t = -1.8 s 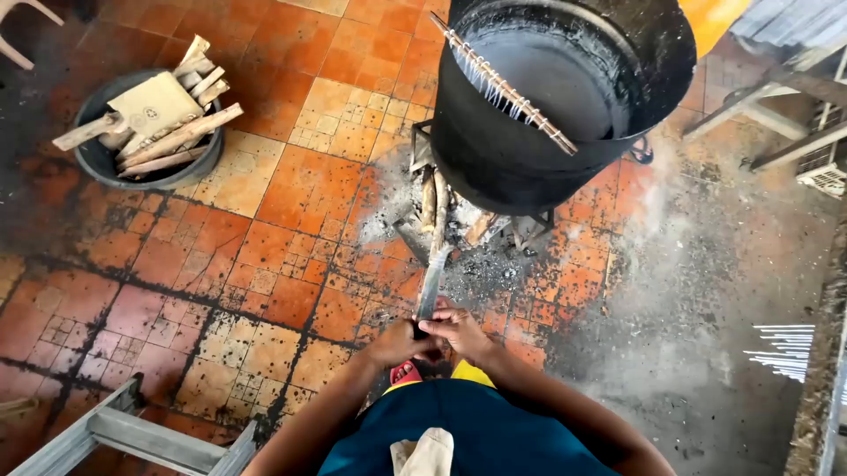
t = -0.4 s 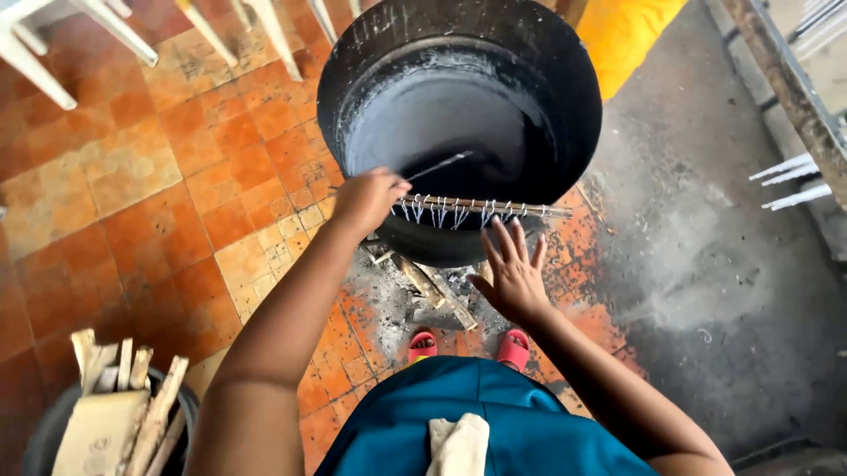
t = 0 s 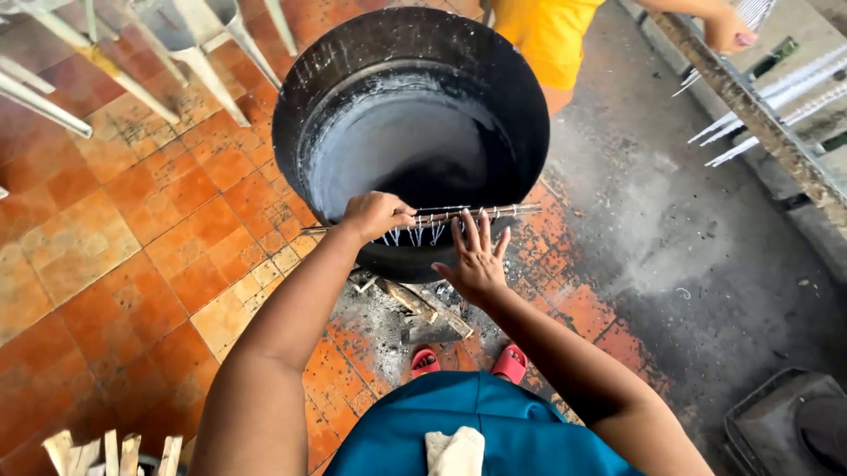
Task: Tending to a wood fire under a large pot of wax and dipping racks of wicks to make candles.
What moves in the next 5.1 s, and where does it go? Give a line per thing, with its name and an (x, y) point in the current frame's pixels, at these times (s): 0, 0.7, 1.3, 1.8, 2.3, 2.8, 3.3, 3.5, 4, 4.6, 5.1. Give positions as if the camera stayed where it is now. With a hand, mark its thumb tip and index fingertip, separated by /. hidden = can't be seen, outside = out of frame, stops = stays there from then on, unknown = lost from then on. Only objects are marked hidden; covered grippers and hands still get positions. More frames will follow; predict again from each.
kitchen knife: (426, 210) (324, 200) (231, 48) (270, 49) (329, 50) (425, 53) (536, 278) (612, 420) (613, 461) outside (594, 475)
wooden rod with white wicks: (423, 217) (422, 175) outside (393, 14) (414, 50) (446, 105) (541, 321) (511, 342) (502, 439) (471, 466) (510, 444)
left hand: (415, 219)/(411, 213) (409, 180)/(403, 175) outside/(343, 0) unknown
right hand: (432, 266)/(453, 221) (437, 270)/(456, 221) (437, 262)/(457, 215) (440, 261)/(461, 214) (451, 239)/(473, 195) (665, 109)/(660, 79) (708, 304)/(704, 300) (699, 336)/(697, 334) (662, 415)/(665, 414) (639, 446)/(642, 444) (677, 443)/(680, 441)

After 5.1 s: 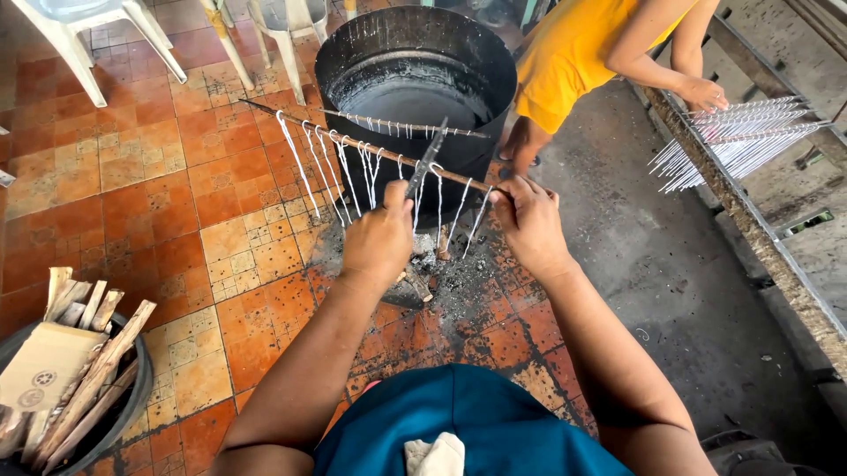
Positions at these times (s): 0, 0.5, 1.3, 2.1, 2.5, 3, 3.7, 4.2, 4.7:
kitchen knife: (423, 165) (441, 161) (469, 171) (449, 180) (442, 244) (451, 188) (394, 265) (437, 170) (443, 169)
wooden rod with white wicks: (381, 152) (396, 146) (409, 143) (425, 133) (431, 113) (437, 113) (440, 117) (451, 135) (469, 127)
left hand: (409, 208)/(408, 195) (428, 204)/(422, 188) (451, 206)/(447, 192) (432, 221)/(430, 208) (426, 265)/(425, 257) (426, 239)/(428, 211) (385, 279)/(388, 268) (419, 211)/(418, 189) (425, 215)/(425, 196)
right hand: (494, 194)/(499, 200) (509, 193)/(513, 201) (517, 190)/(521, 197) (535, 180)/(538, 189) (544, 164)/(548, 175) (554, 167)/(559, 180) (561, 170)/(564, 182) (576, 189)/(580, 200) (588, 187)/(593, 199)

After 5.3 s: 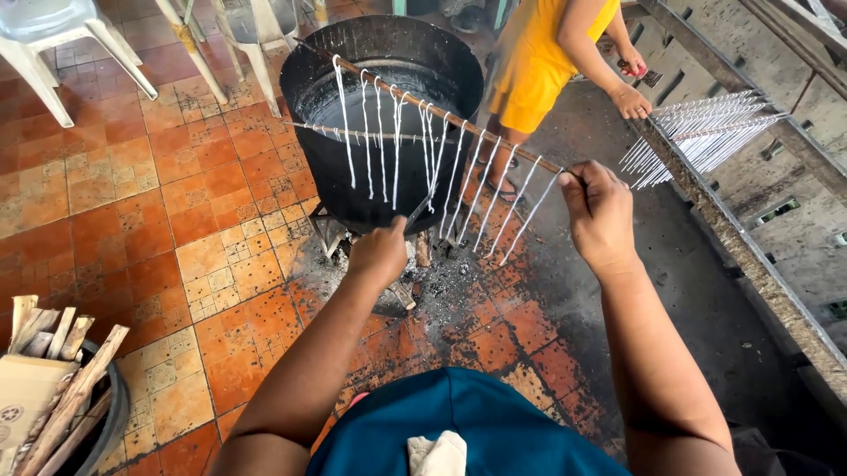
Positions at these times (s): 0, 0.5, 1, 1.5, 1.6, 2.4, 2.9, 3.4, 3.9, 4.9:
kitchen knife: (417, 212) (364, 261) (413, 161) (406, 166) (404, 177) (357, 256) (397, 174) (398, 165) (420, 168) (415, 242)
wooden rod with white wicks: (437, 112) (440, 116) (444, 139) (444, 142) (447, 140) (462, 139) (474, 164) (479, 165) (475, 161) (491, 139)
left hand: (397, 241)/(402, 231) (352, 284)/(358, 271) (391, 201)/(391, 183) (383, 207)/(386, 194) (380, 215)/(383, 203) (348, 275)/(354, 266) (379, 217)/(378, 198) (382, 207)/(381, 188) (398, 209)/(400, 192) (396, 262)/(401, 256)
right hand: (564, 173)/(571, 187) (577, 175)/(582, 190) (569, 200)/(572, 211) (567, 202)/(571, 214) (570, 200)/(575, 212) (594, 202)/(594, 214) (604, 224)/(603, 236) (606, 227)/(604, 239) (603, 223)/(601, 234) (626, 205)/(628, 217)

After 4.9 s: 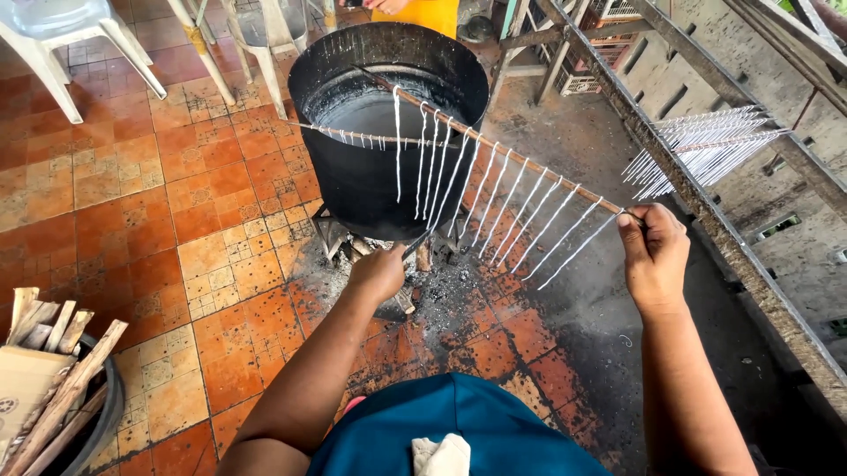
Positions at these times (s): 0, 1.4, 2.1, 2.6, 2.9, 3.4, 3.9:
kitchen knife: (414, 245) (384, 151) (397, 155) (397, 155) (392, 149) (397, 149) (385, 145)
wooden rod with white wicks: (492, 144) (495, 167) stops
left hand: (396, 264)/(401, 258) (366, 188)/(369, 170) (375, 191)/(378, 178) (375, 191)/(378, 173) (375, 189)/(374, 169) (379, 187)/(377, 169) (371, 184)/(370, 165)
right hand: (625, 212)/(627, 224) (621, 234)/(623, 243) stops

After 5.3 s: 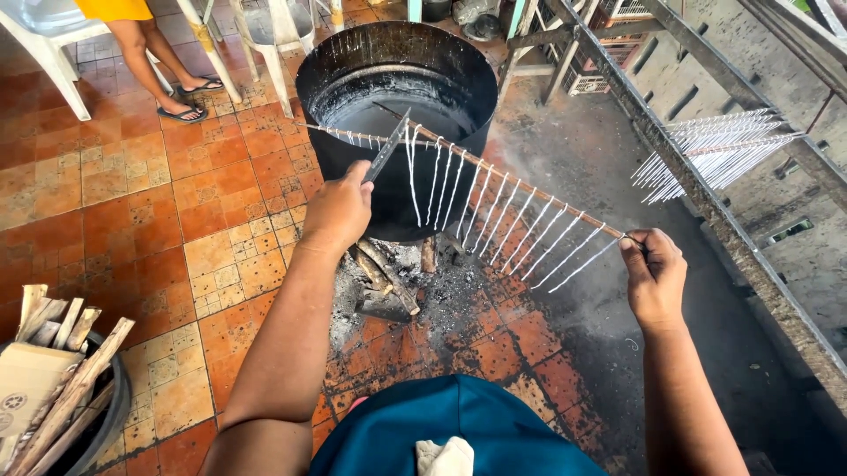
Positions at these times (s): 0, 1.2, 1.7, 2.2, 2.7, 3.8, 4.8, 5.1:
kitchen knife: (385, 149) (391, 240) (358, 90) (615, 138) (707, 108) (796, 51) (666, 144) (667, 141)
wooden rod with white wicks: (499, 172) (519, 159) (538, 198) (665, 257) (806, 235) outside (752, 161) (754, 156)
left hand: (370, 187)/(368, 167) (362, 267)/(377, 245) (360, 148)/(373, 118) (581, 191)/(580, 191) (670, 145)/(676, 143) (780, 93)/(775, 94) (680, 174)/(677, 173) (684, 172)/(680, 170)
right hand: (627, 238)/(625, 247) (644, 225)/(646, 237) (664, 276)/(664, 288) (791, 347)/(785, 358) outside outside (800, 162)/(798, 162) (801, 158)/(800, 157)

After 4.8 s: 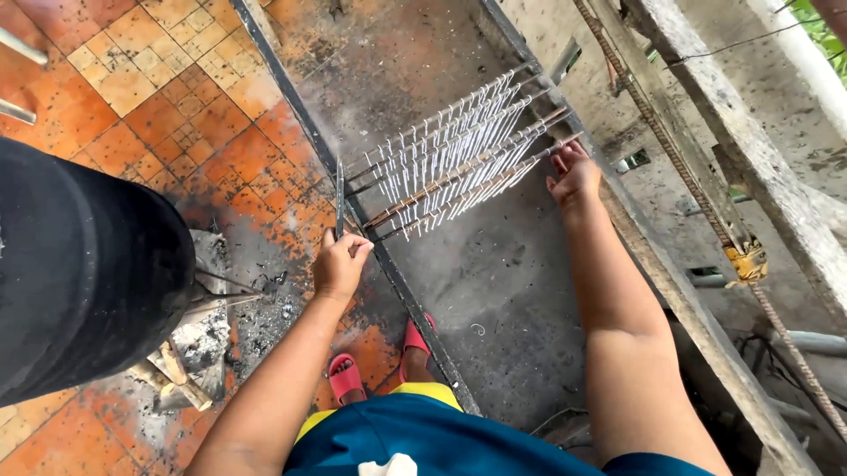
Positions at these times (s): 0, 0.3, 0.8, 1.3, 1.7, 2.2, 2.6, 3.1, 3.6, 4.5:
kitchen knife: (339, 205) (338, 201) (336, 198) (315, 197) outside outside outside outside outside outside
left hand: (370, 248)/(365, 248) (373, 244)/(366, 245) (371, 240)/(363, 242) (354, 241)/(341, 238) (248, 410)/(234, 384) outside outside outside outside outside
right hand: (566, 147)/(570, 140) (563, 144)/(569, 134) (559, 142)/(564, 133) (571, 139)/(576, 135) (428, 267)/(440, 253) (376, 405)/(384, 407) (318, 449)/(322, 430) (93, 425)/(99, 424) outside outside

